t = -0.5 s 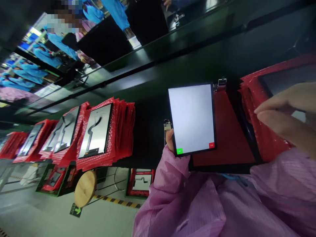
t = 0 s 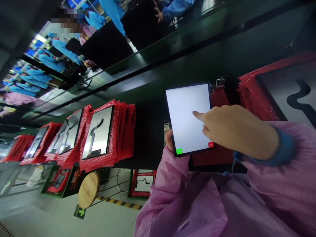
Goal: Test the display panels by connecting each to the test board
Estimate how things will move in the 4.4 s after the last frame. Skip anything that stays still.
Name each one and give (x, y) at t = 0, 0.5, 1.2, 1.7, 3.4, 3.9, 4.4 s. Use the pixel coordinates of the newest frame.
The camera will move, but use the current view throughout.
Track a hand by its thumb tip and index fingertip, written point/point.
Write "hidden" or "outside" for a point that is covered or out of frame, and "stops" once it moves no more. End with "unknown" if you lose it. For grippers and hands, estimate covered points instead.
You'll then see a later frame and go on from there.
lit white display panel: (191, 119) (191, 119) (188, 118) (183, 116) (187, 118) (189, 118) (190, 125)
left hand: (172, 127)/(184, 120) (172, 127)/(183, 119) (167, 129)/(180, 118) (162, 128)/(179, 119) (168, 130)/(180, 122) (168, 130)/(181, 125) (178, 123)/(187, 124)
right hand: (210, 121)/(200, 115) (209, 115)/(199, 101) (183, 129)/(170, 105) (187, 119)/(179, 100) unknown

